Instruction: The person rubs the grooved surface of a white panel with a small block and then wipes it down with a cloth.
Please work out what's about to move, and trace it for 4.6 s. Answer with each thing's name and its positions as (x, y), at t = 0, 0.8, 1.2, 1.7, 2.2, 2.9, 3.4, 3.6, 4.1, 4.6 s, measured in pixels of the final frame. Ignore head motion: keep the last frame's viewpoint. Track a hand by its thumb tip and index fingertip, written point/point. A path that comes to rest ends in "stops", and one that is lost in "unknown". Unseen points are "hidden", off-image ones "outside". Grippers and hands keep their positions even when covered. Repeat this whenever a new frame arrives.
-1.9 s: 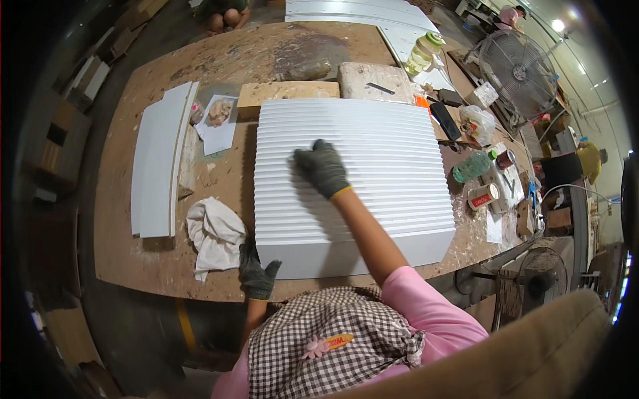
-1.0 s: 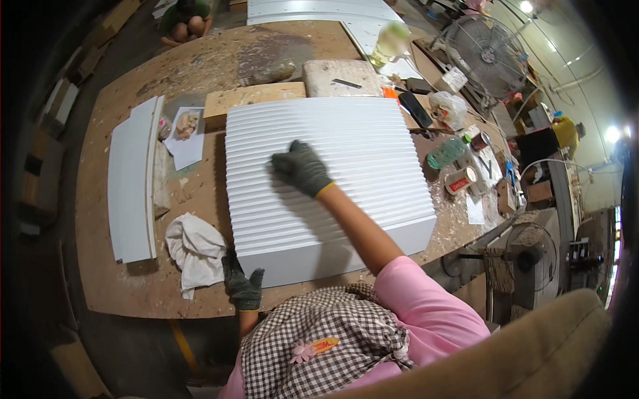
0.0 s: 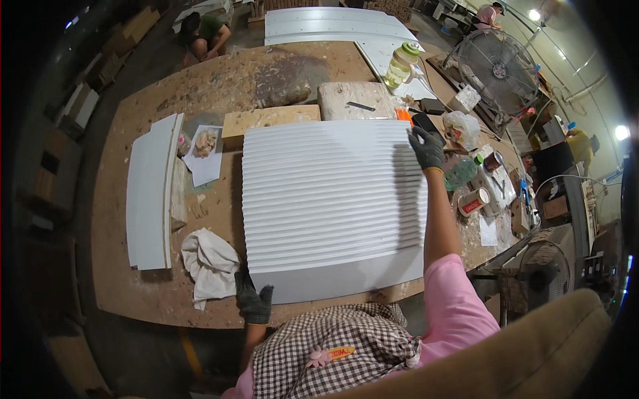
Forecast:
white cloth: (210, 263) (210, 263) (210, 263) (210, 263) (210, 263) (207, 256) (190, 228) (170, 225) (324, 235) (416, 242)
small grey block: (410, 133) (395, 133) (388, 133) (426, 136) (429, 155) (433, 191) (490, 249) (490, 234) stops
left hand: (273, 285)/(248, 266) (274, 288)/(249, 268) (279, 284)/(253, 264) (273, 287)/(248, 271) (268, 285)/(242, 264) (228, 267)/(212, 256) (214, 219)/(212, 224) (228, 241)/(226, 245) (325, 247)/(319, 241) (272, 254)/(251, 232)
right hand: (411, 136)/(415, 129) (304, 146)/(304, 145) (382, 133)/(384, 126) (420, 134)/(425, 132) (418, 132)/(419, 131) (436, 197)/(434, 187) (484, 250)/(490, 249) (483, 234)/(490, 231) (391, 244)/(391, 229) (432, 223)/(429, 209)

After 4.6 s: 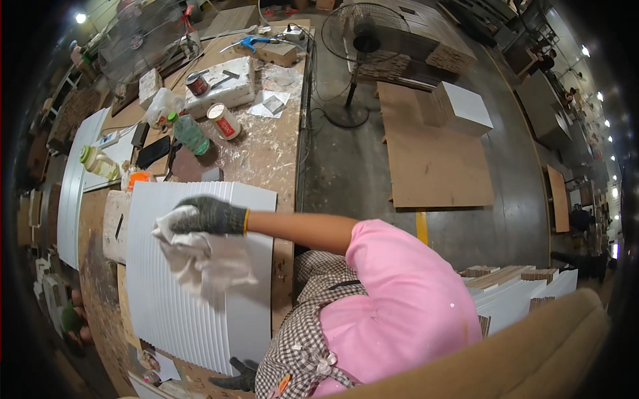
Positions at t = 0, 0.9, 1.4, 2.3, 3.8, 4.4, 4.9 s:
white cloth: (200, 254) (198, 279) (222, 368) (175, 213) (162, 303) (153, 208) (147, 247)
left hand: (225, 349)/(203, 361) (240, 347)/(228, 355) (253, 343)/(240, 356) (261, 345)/(250, 357) (223, 348)/(209, 355) stops
right hand: (188, 228)/(179, 223) (170, 259)/(155, 255) (206, 367)/(199, 370) (162, 219)/(156, 196) (160, 300)/(146, 289) (145, 206)/(142, 193) (135, 226)/(131, 222)

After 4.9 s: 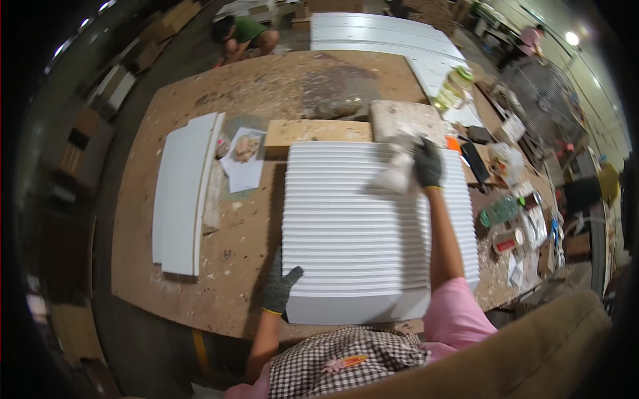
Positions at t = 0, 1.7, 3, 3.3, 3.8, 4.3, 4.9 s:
white cloth: (399, 165) (376, 195) (379, 193) (274, 177) (394, 189) (327, 186) (287, 179)
left hand: (307, 266)/(289, 242) (309, 227)/(284, 206) (314, 229)/(292, 206) (311, 228)/(291, 204) (316, 220)/(289, 192) (310, 221)/(288, 193) (309, 221)/(287, 194)
right hand: (418, 149)/(419, 141) (373, 185)/(376, 178) (378, 186)/(378, 180) (287, 177)/(286, 174) (393, 180)/(393, 172) (339, 177)/(338, 173) (296, 173)/(297, 170)

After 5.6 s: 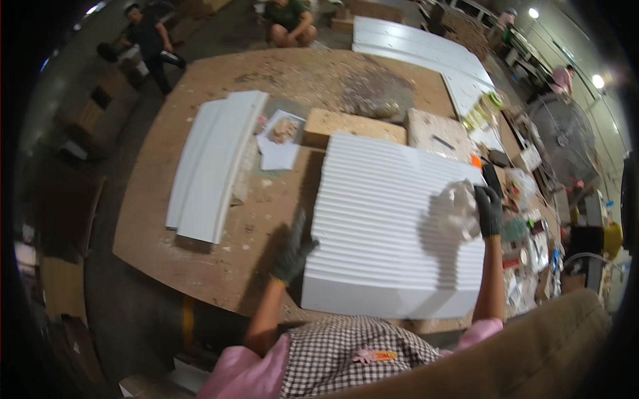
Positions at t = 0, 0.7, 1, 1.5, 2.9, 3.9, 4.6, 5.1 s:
white cloth: (458, 210) (361, 228) (396, 221) (304, 249) (293, 235) (442, 220) (429, 210) (429, 201)
left hand: (318, 244)/(298, 213) (340, 280)/(323, 258) (345, 275)/(320, 246) (346, 273)/(322, 245) (306, 261)/(301, 250) (313, 252)/(308, 238) (305, 253)/(301, 240) (303, 255)/(298, 243)
right hand: (471, 193)/(470, 189) (379, 201)/(372, 190) (400, 249)/(411, 224) (324, 233)/(317, 226) (294, 253)/(293, 242) (437, 227)/(449, 212) (433, 222)/(439, 213) (420, 215)/(423, 202)

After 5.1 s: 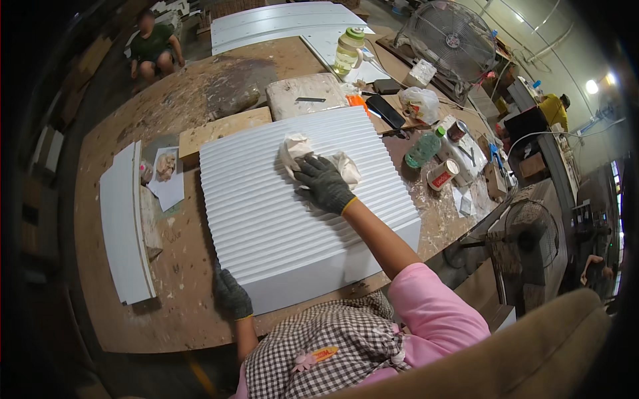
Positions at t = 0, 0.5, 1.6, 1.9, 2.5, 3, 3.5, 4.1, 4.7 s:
white cloth: (313, 163) (387, 151) (204, 172) (285, 169) (193, 213) (236, 149) (234, 144) (196, 155) (311, 133)
right hand: (311, 181)/(308, 167) (347, 144)/(348, 139) (191, 182)/(184, 173) (277, 156)/(275, 146) (194, 184)/(191, 181) (219, 163)/(233, 142) (255, 152)/(246, 144) (219, 164)/(222, 142) (332, 102)/(339, 99)

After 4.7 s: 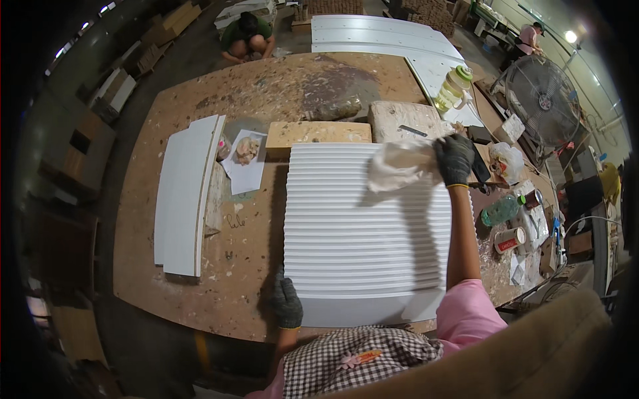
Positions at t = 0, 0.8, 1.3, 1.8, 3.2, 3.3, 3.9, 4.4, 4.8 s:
stack of white panels with grooved top: (374, 229) (374, 229) (374, 229) (374, 229) (374, 229) (374, 229) (391, 230) (387, 232) (389, 247)
white cloth: (403, 166) (306, 168) (457, 156) (288, 161) (479, 218) (488, 232) hidden hidden hidden
left hand: (285, 279)/(283, 268) (280, 283)/(277, 272) (290, 281)/(283, 267) (291, 279)/(284, 265) (280, 274)/(274, 261) (280, 267)/(270, 254) (360, 146)/(349, 140) (359, 154)/(341, 157) (352, 180)/(336, 181)
right hand: (431, 141)/(437, 139) (319, 158)/(316, 147) (462, 159)/(463, 157) (271, 171)/(266, 168) (492, 209)/(493, 203) (499, 238)/(498, 227) (387, 327)/(390, 329) (363, 268)/(368, 272) (321, 180)/(322, 186)

